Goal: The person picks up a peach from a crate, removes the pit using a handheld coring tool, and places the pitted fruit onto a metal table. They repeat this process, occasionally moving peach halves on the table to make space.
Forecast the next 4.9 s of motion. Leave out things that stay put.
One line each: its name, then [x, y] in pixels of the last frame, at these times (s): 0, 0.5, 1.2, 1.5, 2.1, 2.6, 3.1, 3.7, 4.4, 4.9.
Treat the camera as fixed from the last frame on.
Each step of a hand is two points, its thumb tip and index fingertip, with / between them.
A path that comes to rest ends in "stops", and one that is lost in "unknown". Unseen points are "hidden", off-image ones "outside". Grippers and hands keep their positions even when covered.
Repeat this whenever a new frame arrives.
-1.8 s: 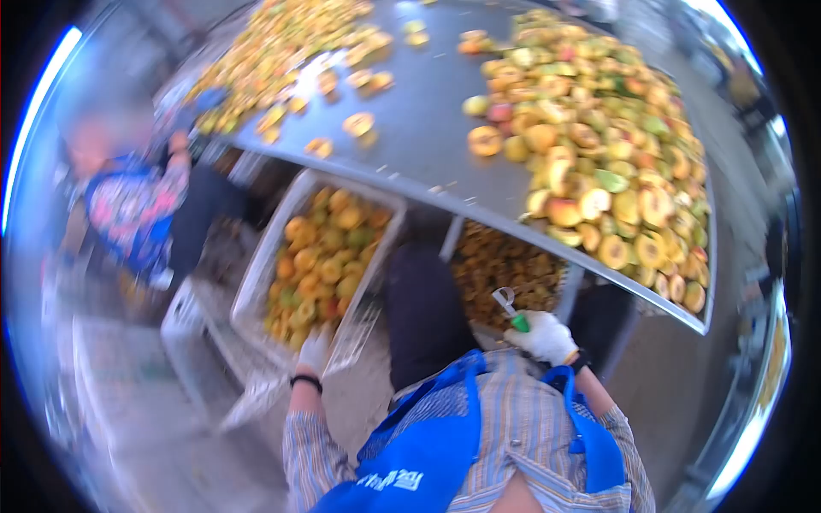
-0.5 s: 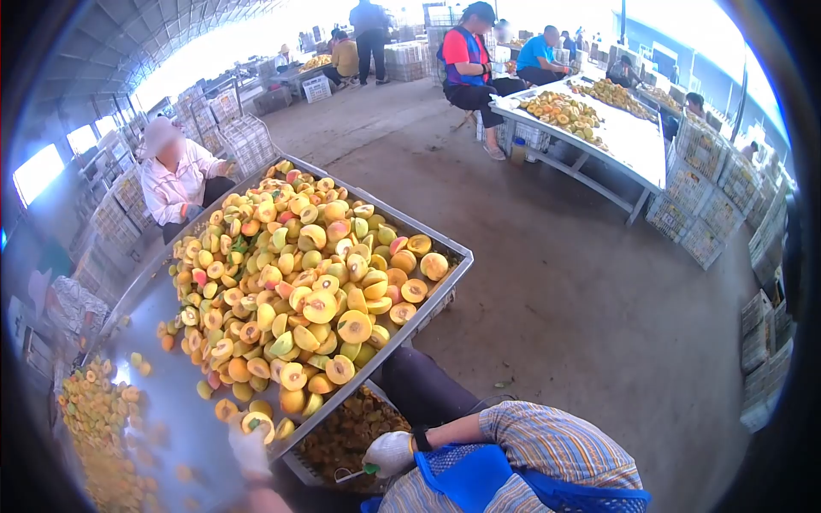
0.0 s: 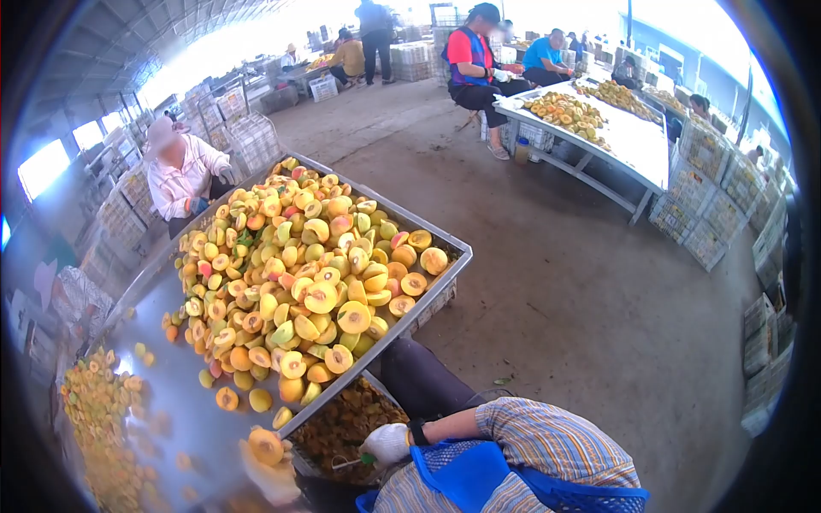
green-handled coring tool: [358, 460] [342, 432] [355, 434] [357, 436] [366, 440] [354, 452] [354, 454] [354, 460] [354, 454] [354, 451]
yellow-orange peach half: [264, 446] [300, 435] [327, 436] [330, 438] [296, 454] [271, 464] outside hidden hidden hidden
small yellow peach half: [282, 418] [282, 418] [282, 418] [282, 418] [282, 418] [282, 418] [282, 418] [282, 418] [265, 419] [260, 419]
left hand: [236, 441]/[256, 431] [270, 436]/[280, 416] [290, 433]/[309, 418] [296, 427]/[313, 419] [338, 427]/[336, 422] [240, 460]/[251, 452] outside [259, 416]/[251, 413] [270, 413]/[257, 407] [246, 406]/[250, 404]
right hand: [379, 467]/[370, 460] [350, 449]/[340, 428] [365, 438]/[357, 434] [364, 435]/[362, 434] [366, 448]/[368, 438] [369, 460]/[371, 453] [365, 466]/[367, 456] [364, 463]/[365, 455] [371, 459]/[369, 450] [371, 457]/[364, 447]

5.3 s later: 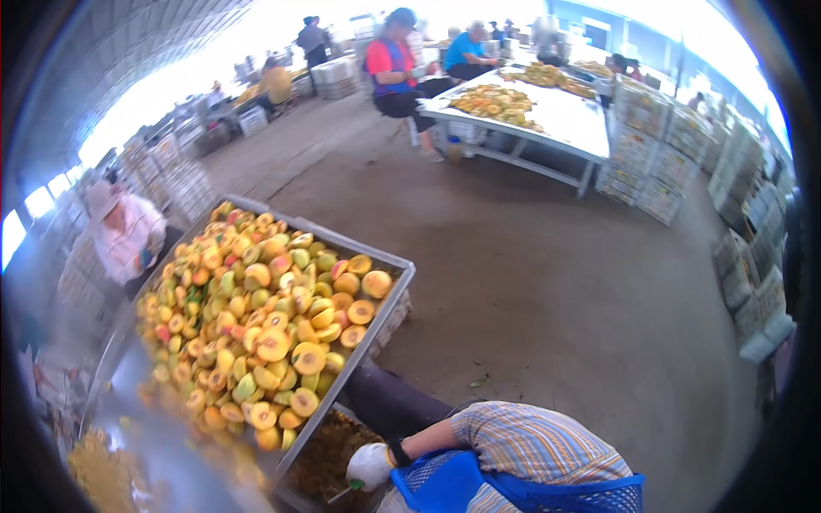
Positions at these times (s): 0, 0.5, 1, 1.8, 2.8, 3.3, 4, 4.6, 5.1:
green-handled coring tool: [346, 489] [330, 473] [327, 469] [337, 479] [335, 484] [339, 476] [343, 481] [335, 475] [334, 478]
small yellow peach half: [243, 476] [237, 482] [292, 475] [308, 482] [305, 483] [306, 479] [311, 487] outside hidden
left hand: [247, 469]/[238, 458] [215, 484]/[225, 467] [259, 479]/[274, 459] [263, 477]/[298, 466] [257, 471]/[302, 471] [263, 476]/[296, 467] [263, 476]/[301, 484] outside outside
right hand: [367, 486]/[362, 481] [349, 480]/[344, 470] [340, 476]/[319, 465] [354, 481]/[349, 482] [349, 483]/[351, 481] [347, 486]/[350, 482] [355, 500]/[345, 492] [349, 482]/[353, 472] [346, 488]/[349, 475]

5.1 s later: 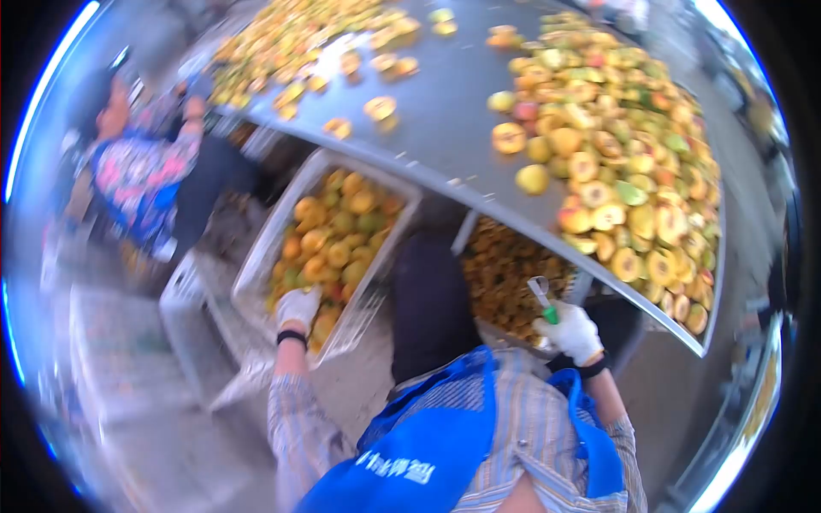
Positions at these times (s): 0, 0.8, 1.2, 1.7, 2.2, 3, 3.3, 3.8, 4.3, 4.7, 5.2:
green-handled coring tool: [545, 304] [541, 299] [536, 308] [599, 307] [588, 317] [571, 321] [573, 312] [570, 318] [571, 318] [561, 321] [559, 329]
round yellow peach half: [532, 178] [535, 193] [536, 205] [552, 262] [584, 289] [586, 305] [581, 296] [583, 303] [590, 302] [588, 302] [588, 315]
left hand: [317, 286]/[305, 295] [541, 193]/[543, 183] [530, 184]/[547, 187] [553, 222]/[569, 241] [581, 247]/[595, 261] [589, 252]/[598, 283] [572, 243]/[595, 271] [577, 247]/[595, 278] [599, 244]/[604, 283] [579, 240]/[604, 285] [611, 264]/[598, 313]
right hand: [538, 322]/[547, 319] [545, 321]/[545, 298] [537, 333]/[537, 322] [593, 328]/[600, 301] [583, 333]/[591, 307] [569, 335]/[567, 323] [575, 329]/[578, 310] [569, 335]/[570, 320] [570, 330]/[568, 326] [550, 334]/[549, 331] [539, 355]/[534, 346]

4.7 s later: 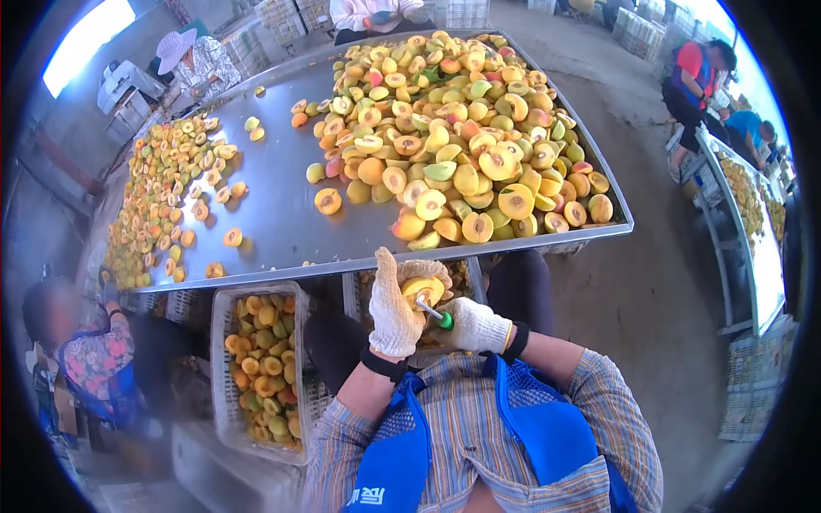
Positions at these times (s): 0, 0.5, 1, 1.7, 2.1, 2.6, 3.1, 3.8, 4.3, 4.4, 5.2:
green-handled coring tool: [436, 315] [440, 323] [431, 308] [413, 330] [412, 329] [435, 294] [449, 306] [449, 299] [445, 309] [449, 304] [441, 324]
round yellow peach half: [422, 292] [427, 302] [276, 301] hidden hidden hidden hidden hidden hidden hidden hidden
orange peach half: [327, 201] [327, 201] [327, 201] [328, 201] [337, 218] [390, 268] [428, 287] [431, 285] [429, 295] [432, 296] [426, 303]
left hand: [375, 254]/[430, 268] [416, 251]/[443, 293] [240, 298]/[266, 283] [327, 198]/[309, 179] [347, 213]/[345, 208] [353, 248]/[385, 243] [388, 259]/[429, 260] [395, 254]/[431, 258] [398, 259]/[434, 266] [400, 263]/[432, 271] [389, 259]/[433, 281]
right hand: [432, 332]/[435, 330] [434, 354]/[430, 349] [438, 319]/[443, 309] [423, 329]/[428, 324] [429, 329]/[434, 324] [435, 312]/[430, 283] [452, 320]/[452, 299] [458, 310]/[459, 300] [450, 322]/[448, 314] [457, 310]/[459, 304] [439, 343]/[442, 335]

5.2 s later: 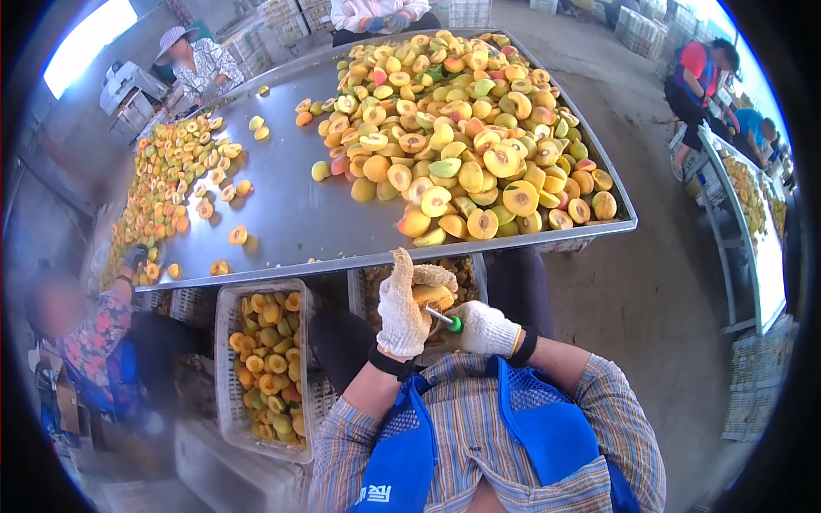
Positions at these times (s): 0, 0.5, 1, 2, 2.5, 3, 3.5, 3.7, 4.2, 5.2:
green-handled coring tool: [446, 319] [447, 319] [440, 312] [433, 313] [453, 291] [447, 290] [457, 291] [471, 276] [704, 153] [458, 292]
orange peach half: [432, 298] [437, 297] [261, 310] hidden hidden hidden hidden hidden hidden hidden
red-blushed peach half: [413, 223] [413, 223] [413, 223] [367, 203] [365, 255] [421, 272] [433, 283] [410, 274] [404, 286] [432, 278]
left hand: [395, 253]/[439, 276] [383, 247]/[434, 278] [229, 298]/[255, 292] [390, 201]/[382, 190] [333, 244]/[365, 232] [379, 261]/[402, 248] [400, 259]/[428, 255] [376, 258]/[405, 238] [407, 296]/[409, 263] [395, 259]/[425, 245]
right hand: [445, 339]/[447, 331] [439, 349]/[435, 339] [448, 326]/[449, 312] [454, 325]/[445, 309] [446, 317]/[448, 289] [449, 306]/[451, 283] [464, 306]/[464, 285] [462, 293]/[469, 276] [697, 132]/[691, 145] [467, 306]/[459, 282]

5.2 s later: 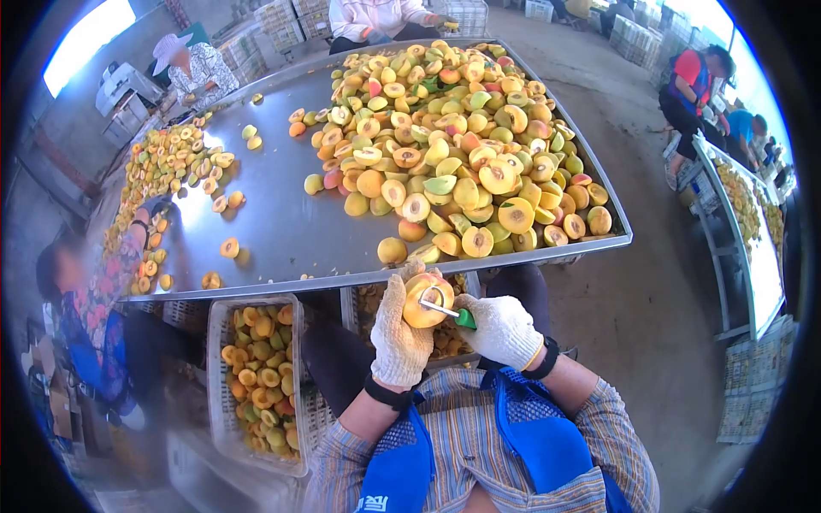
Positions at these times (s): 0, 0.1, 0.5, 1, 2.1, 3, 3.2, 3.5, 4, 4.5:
green-handled coring tool: [453, 313] [452, 315] [454, 330] [449, 341] [436, 318] [400, 343] [408, 321] [415, 321] [429, 328] [435, 322]
red-blushed peach half: [427, 300] [429, 300] [444, 317] [440, 321] [286, 315] hidden hidden hidden hidden hidden
golden peach half: [391, 251] [391, 251] [391, 251] [391, 251] [391, 251] [391, 252] [353, 247] [366, 297] [402, 313] [406, 311]
left hand: [390, 283]/[420, 267] [388, 281]/[420, 269] [420, 289]/[439, 290] [427, 293]/[447, 293] [253, 309]/[271, 303] [399, 261]/[389, 237] [349, 252]/[350, 228] [331, 280]/[362, 270] [368, 293]/[406, 288] [367, 290]/[408, 285]
right hand: [462, 327]/[454, 303] [460, 330]/[453, 309] [462, 342]/[456, 332] [440, 361]/[445, 354] [444, 319]/[453, 317] [411, 354]/[407, 339] [417, 333]/[417, 323] [415, 339]/[411, 312] [436, 341]/[430, 323] [445, 328]/[441, 316]

